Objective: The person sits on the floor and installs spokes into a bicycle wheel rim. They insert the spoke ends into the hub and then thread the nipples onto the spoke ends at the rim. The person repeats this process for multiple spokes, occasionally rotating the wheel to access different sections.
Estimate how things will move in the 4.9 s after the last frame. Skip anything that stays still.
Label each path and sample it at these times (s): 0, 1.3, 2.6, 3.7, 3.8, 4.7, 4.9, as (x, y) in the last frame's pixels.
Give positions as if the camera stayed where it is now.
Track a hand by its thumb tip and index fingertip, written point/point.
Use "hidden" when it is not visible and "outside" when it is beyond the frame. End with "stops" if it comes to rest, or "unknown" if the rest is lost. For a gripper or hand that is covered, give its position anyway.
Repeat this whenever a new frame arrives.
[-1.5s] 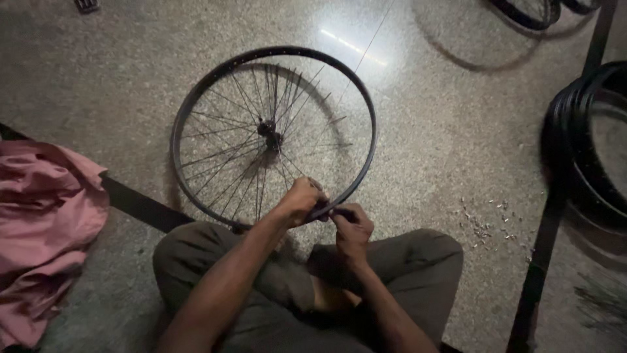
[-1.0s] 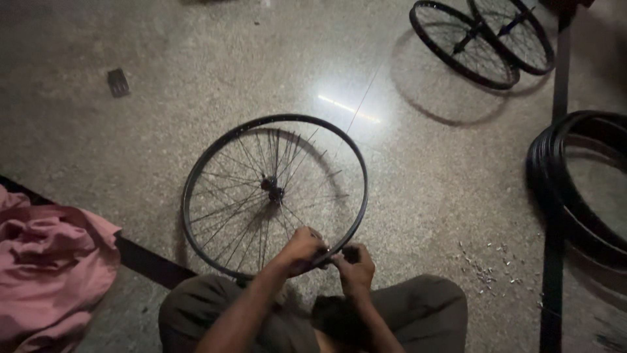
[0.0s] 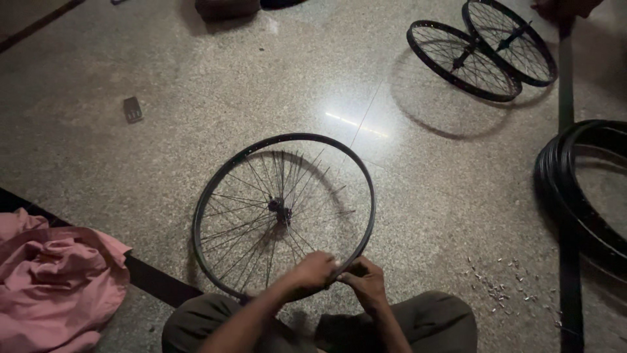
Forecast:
partly laced black bicycle wheel: (283, 216) (280, 215) (276, 204) (285, 207) (284, 206) (282, 206) (286, 209)
left hand: (339, 267)/(330, 269) (336, 267)/(330, 270) (323, 276)/(313, 278) (299, 234)/(293, 233) (300, 235)/(294, 233) (311, 227)/(302, 223) (309, 237)/(306, 226)
right hand: (340, 276)/(344, 270) (340, 276)/(341, 270) (332, 257)/(335, 255) (316, 250)/(311, 246) (313, 223)/(307, 222) (322, 268)/(327, 253) (313, 303)/(312, 270)

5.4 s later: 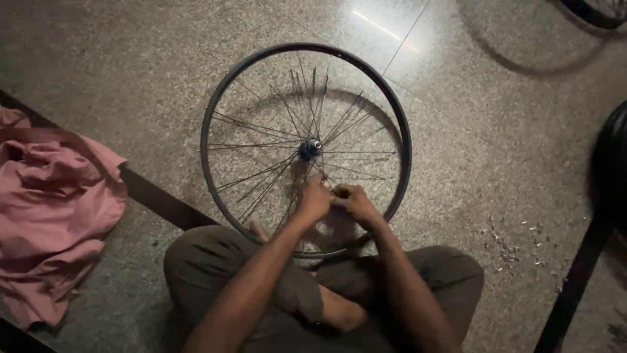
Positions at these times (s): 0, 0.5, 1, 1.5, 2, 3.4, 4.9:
partly laced black bicycle wheel: (308, 150) (312, 157) (310, 159) (314, 158) (323, 157) (322, 157) (317, 143)
left hand: (326, 186)/(324, 181) (307, 44)/(311, 33) (319, 44)/(306, 44) (317, 52)/(314, 43) (312, 69)/(307, 59) (371, 218)/(367, 219) (370, 209)/(367, 212)
right hand: (329, 200)/(333, 200) (323, 207)/(331, 206) (323, 207)/(338, 210) (324, 208)/(339, 209) (334, 214)/(349, 216) (427, 238)/(426, 225) (378, 231)/(379, 228)

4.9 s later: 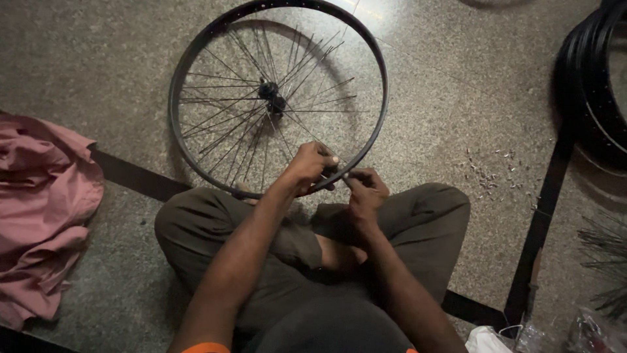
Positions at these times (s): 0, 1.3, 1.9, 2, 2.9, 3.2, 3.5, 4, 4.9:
partly laced black bicycle wheel: (276, 99) (279, 102) (280, 98) (279, 97) (280, 100) (285, 115) (290, 109) (289, 114) (289, 114)
left hand: (337, 158)/(335, 162) (338, 160)/(336, 165) (337, 156)/(334, 159) (337, 155)/(334, 158) (336, 154)/(336, 148) (343, 164)/(340, 164) (346, 171)/(343, 172) stops

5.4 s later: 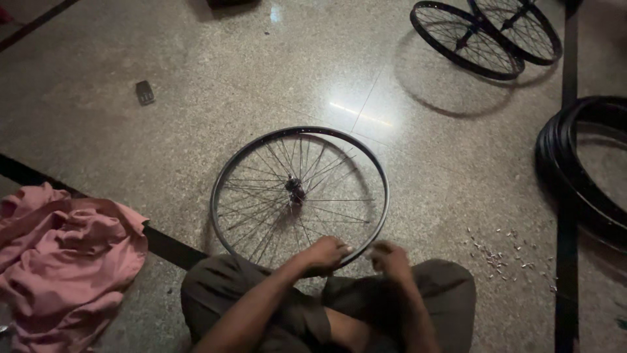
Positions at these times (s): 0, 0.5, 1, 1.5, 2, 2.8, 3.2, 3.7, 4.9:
partly laced black bicycle wheel: (299, 196) (299, 188) (297, 185) (319, 194) (336, 204) (325, 205) (327, 209) (329, 207) (332, 212)
left hand: (350, 249)/(339, 260) (336, 232)/(335, 240) (340, 241)/(338, 250) (343, 267)/(341, 268) (345, 277)/(348, 269) (315, 134)/(317, 132) (319, 137)/(316, 135) (354, 127)/(348, 128) (289, 147)/(292, 137)
right hand: (370, 250)/(369, 249) (383, 239)/(379, 231) (382, 235)/(382, 229) (392, 231)/(393, 228) (331, 221)/(332, 217) (324, 236)/(323, 226) stops

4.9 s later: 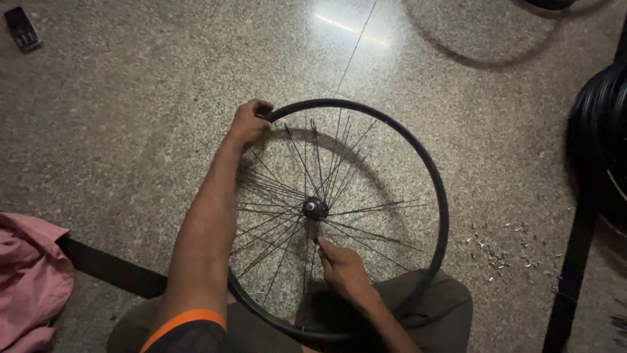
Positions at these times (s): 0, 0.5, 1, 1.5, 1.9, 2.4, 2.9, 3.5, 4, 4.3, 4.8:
left hand: (268, 123)/(271, 107) (267, 121)/(270, 107) (265, 121)/(268, 108) (277, 117)/(269, 113) (257, 120)/(256, 103) (263, 127)/(264, 116) (264, 126)/(263, 115) (266, 127)/(268, 119) (245, 152)/(244, 139) (243, 153)/(243, 142) (296, 108)/(297, 94)

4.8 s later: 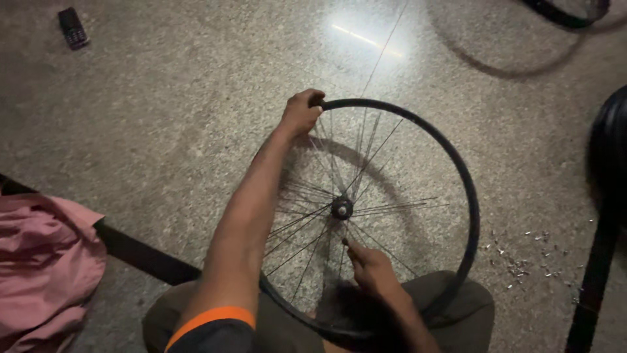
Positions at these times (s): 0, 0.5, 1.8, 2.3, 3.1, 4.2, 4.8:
partly laced black bicycle wheel: (352, 214) (350, 213) (353, 204) (355, 206) (352, 200) (354, 197) (356, 189)
left hand: (320, 109)/(321, 96) (332, 108)/(330, 96) (249, 174)/(245, 160) (248, 170)/(247, 159) (250, 153)/(243, 146) (236, 194)/(235, 186) (247, 215)/(241, 212)
right hand: (351, 254)/(347, 241) (352, 254)/(345, 237) (349, 245)/(344, 233) (350, 247)/(345, 234) (351, 241)/(346, 233) (353, 243)/(347, 231) (354, 237)/(350, 225)

